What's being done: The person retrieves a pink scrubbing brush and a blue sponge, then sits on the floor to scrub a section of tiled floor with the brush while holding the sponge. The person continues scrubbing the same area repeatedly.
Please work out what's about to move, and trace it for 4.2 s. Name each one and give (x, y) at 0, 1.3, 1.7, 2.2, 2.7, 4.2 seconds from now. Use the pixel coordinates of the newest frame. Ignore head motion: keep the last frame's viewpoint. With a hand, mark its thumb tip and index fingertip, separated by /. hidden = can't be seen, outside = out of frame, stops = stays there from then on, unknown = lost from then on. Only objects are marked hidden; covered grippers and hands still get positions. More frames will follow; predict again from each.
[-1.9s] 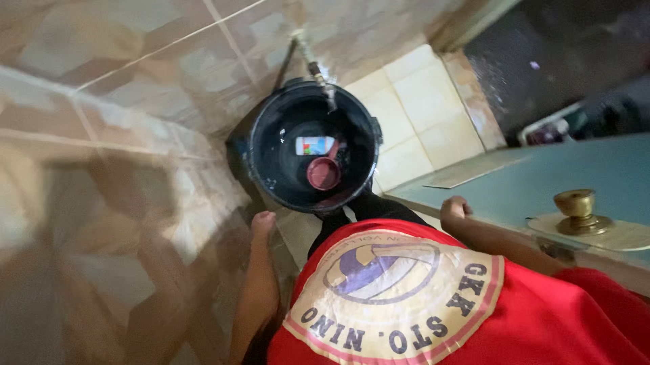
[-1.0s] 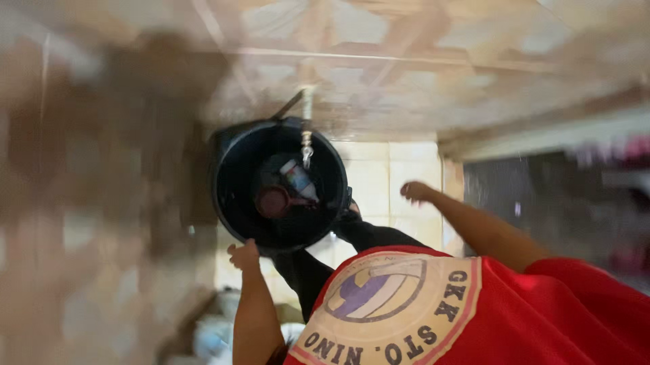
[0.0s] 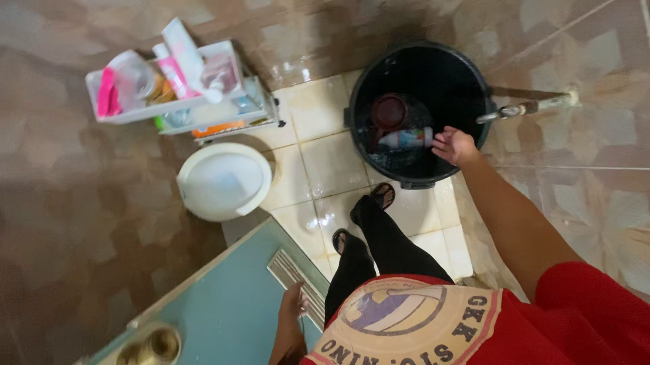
pink scrubbing brush: (107, 92) (107, 92) (140, 43) (159, 28) (184, 23) (342, 106)
blue sponge: hidden hidden hidden hidden (161, 29) (210, 76)
left hand: (305, 274)/(308, 284) (195, 93)/(184, 96) (152, 69)/(138, 69) (168, 53)/(158, 46) (185, 53)/(179, 51) (210, 86)/(203, 75)
right hand: (447, 132)/(444, 125) (430, 100)/(421, 105) (368, 95)/(366, 94) (330, 69)/(329, 70) (248, 28)/(239, 10) (355, 125)/(356, 117)

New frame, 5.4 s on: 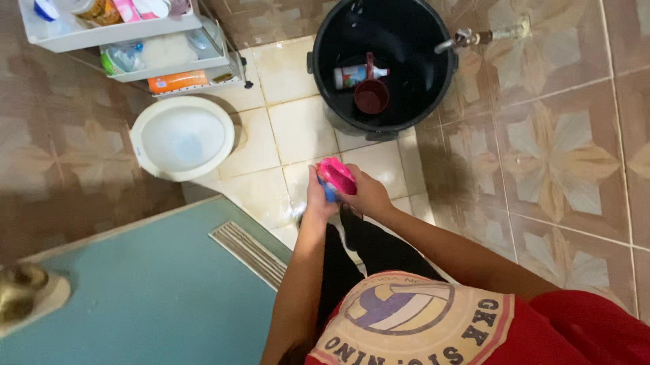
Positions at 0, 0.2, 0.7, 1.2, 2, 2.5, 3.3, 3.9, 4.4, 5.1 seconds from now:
pink scrubbing brush: (337, 175) (335, 180) (341, 191) (339, 187) (428, 158) (419, 186) (391, 186) (374, 192) (324, 197) (337, 195)
blue sponge: (327, 190) (328, 197) (328, 209) (330, 212) (325, 220) (308, 224) (317, 217) (314, 189) (323, 179) (313, 186)
left hand: (310, 167)/(333, 164) (309, 178)/(335, 177) (314, 181)/(335, 179) (319, 182)/(340, 184) (314, 205)/(324, 207) (296, 212)/(305, 211) (302, 208)/(314, 207) (318, 185)/(317, 185) (319, 165)/(323, 170) (306, 174)/(319, 175)
right hand: (337, 196)/(343, 168) (339, 198)/(344, 167) (336, 211)/(347, 188) (336, 204)/(348, 179) (424, 150)/(430, 153) (417, 177)/(416, 181) (392, 176)/(387, 182) (366, 193)/(377, 189) (326, 201)/(326, 199) (329, 202)/(340, 192)

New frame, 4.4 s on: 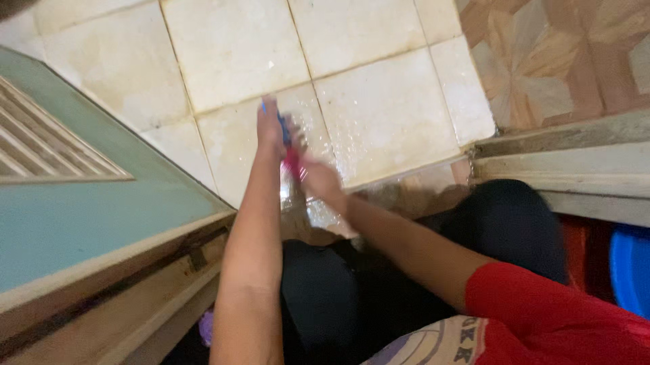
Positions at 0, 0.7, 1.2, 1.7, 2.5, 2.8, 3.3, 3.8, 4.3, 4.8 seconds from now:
pink scrubbing brush: (295, 163) (315, 147) (441, 105) (305, 140) (247, 104) (405, 41) (209, 102) (220, 118) (224, 36) (234, 100)
blue sponge: (281, 126) (267, 145) (248, 154) (258, 199) (265, 207) (265, 207) (269, 208) (265, 204) (267, 200) (270, 203)
left hand: (266, 94)/(279, 107) (245, 120)/(273, 119) (264, 165)/(247, 150) (266, 195)/(243, 186) (273, 202)/(251, 195) (275, 205)/(250, 196) (279, 206)/(253, 197) (276, 200)/(251, 192) stops
right hand: (299, 169)/(298, 165) (302, 165)/(320, 141) (426, 119)/(448, 100) (311, 148)/(312, 133) (254, 108)/(241, 92) (392, 52)/(410, 41) (207, 106)/(212, 102) (226, 129)/(210, 113) (225, 39)/(217, 25) (237, 117)/(226, 96)

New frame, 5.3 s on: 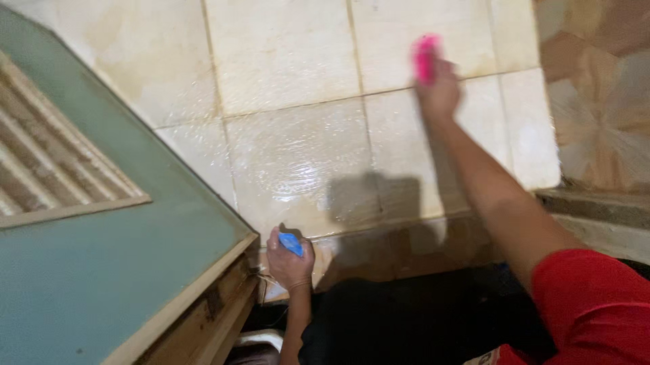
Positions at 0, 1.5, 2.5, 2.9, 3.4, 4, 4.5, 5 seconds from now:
pink scrubbing brush: (426, 60) (321, 211) (428, 141) (383, 125) (486, 76) (266, 108) (506, 57) (310, 192)
blue sponge: (290, 243) (286, 260) (288, 257) (291, 256) stops
left hand: (299, 240)/(274, 228) (298, 258)/(265, 245) (302, 255)/(270, 243) (303, 252)/(271, 240) (302, 248)/(272, 238) (308, 247)/(277, 237) (306, 249)/(276, 239) (304, 251)/(272, 240)
right hand: (420, 78)/(430, 51) (326, 223)/(326, 207) (416, 148)/(425, 146) (389, 129)/(390, 123) (482, 88)/(489, 77) (284, 121)/(258, 100) (490, 60)/(510, 50) (322, 202)/(318, 183)

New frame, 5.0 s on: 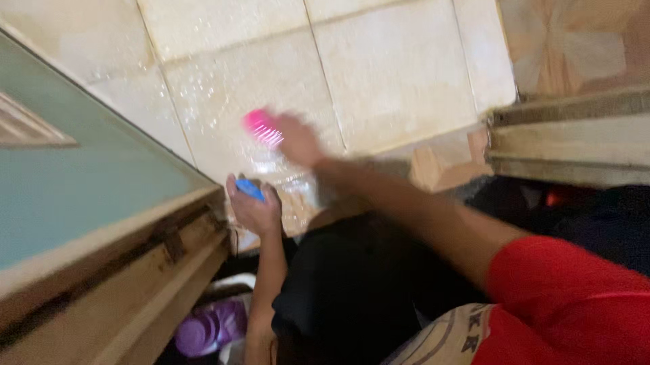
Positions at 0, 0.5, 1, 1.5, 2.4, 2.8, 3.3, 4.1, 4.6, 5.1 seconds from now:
pink scrubbing brush: (263, 129) (360, 125) (294, 194) (267, 232) (300, 182) (362, 154) (277, 183) (331, 162) (386, 130) (287, 153)
blue sponge: (250, 189) (225, 209) (291, 217) (231, 253) (235, 241) (252, 234) (244, 246) (249, 243) (245, 241) (252, 190)
left hand: (264, 187)/(229, 178) (239, 202)/(211, 203) (280, 195)/(287, 191) (240, 241)/(220, 238) (256, 235)/(220, 231) (267, 232)/(233, 226) (264, 239)/(227, 235) (269, 236)/(231, 234) (264, 232)/(229, 232) (275, 193)/(234, 186)
right hand: (277, 138)/(270, 118) (368, 135)/(362, 112) (290, 217)/(288, 176) (271, 247)/(263, 224) (292, 191)/(310, 172) (354, 158)/(359, 153) (276, 191)/(277, 178) (333, 160)/(332, 157) (375, 150)/(385, 125) (304, 163)/(303, 147)

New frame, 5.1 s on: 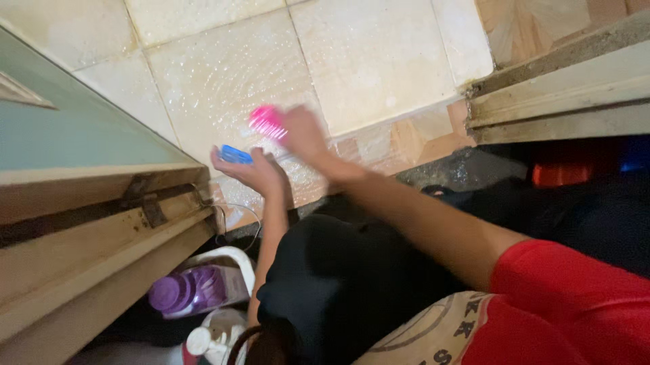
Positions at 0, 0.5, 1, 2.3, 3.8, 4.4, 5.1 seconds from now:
pink scrubbing brush: (269, 123) (449, 30) (296, 72) outside (407, 80) (454, 47) (410, 32)
blue sponge: (236, 154) (214, 110) (292, 109) (193, 107) (191, 110) (199, 116) (202, 117)
left hand: (258, 155)/(219, 151) (225, 111)/(207, 99) (289, 75)/(297, 81) (204, 108)/(172, 95) (200, 107)/(170, 97) (206, 112)/(170, 103) (214, 117)/(180, 104)
right hand: (286, 131)/(284, 116) (428, 57)/(450, 19) (289, 90)/(302, 52) (414, 21)/(432, 1) (388, 111)/(395, 102) (431, 76)/(439, 72) (402, 60)/(406, 50)

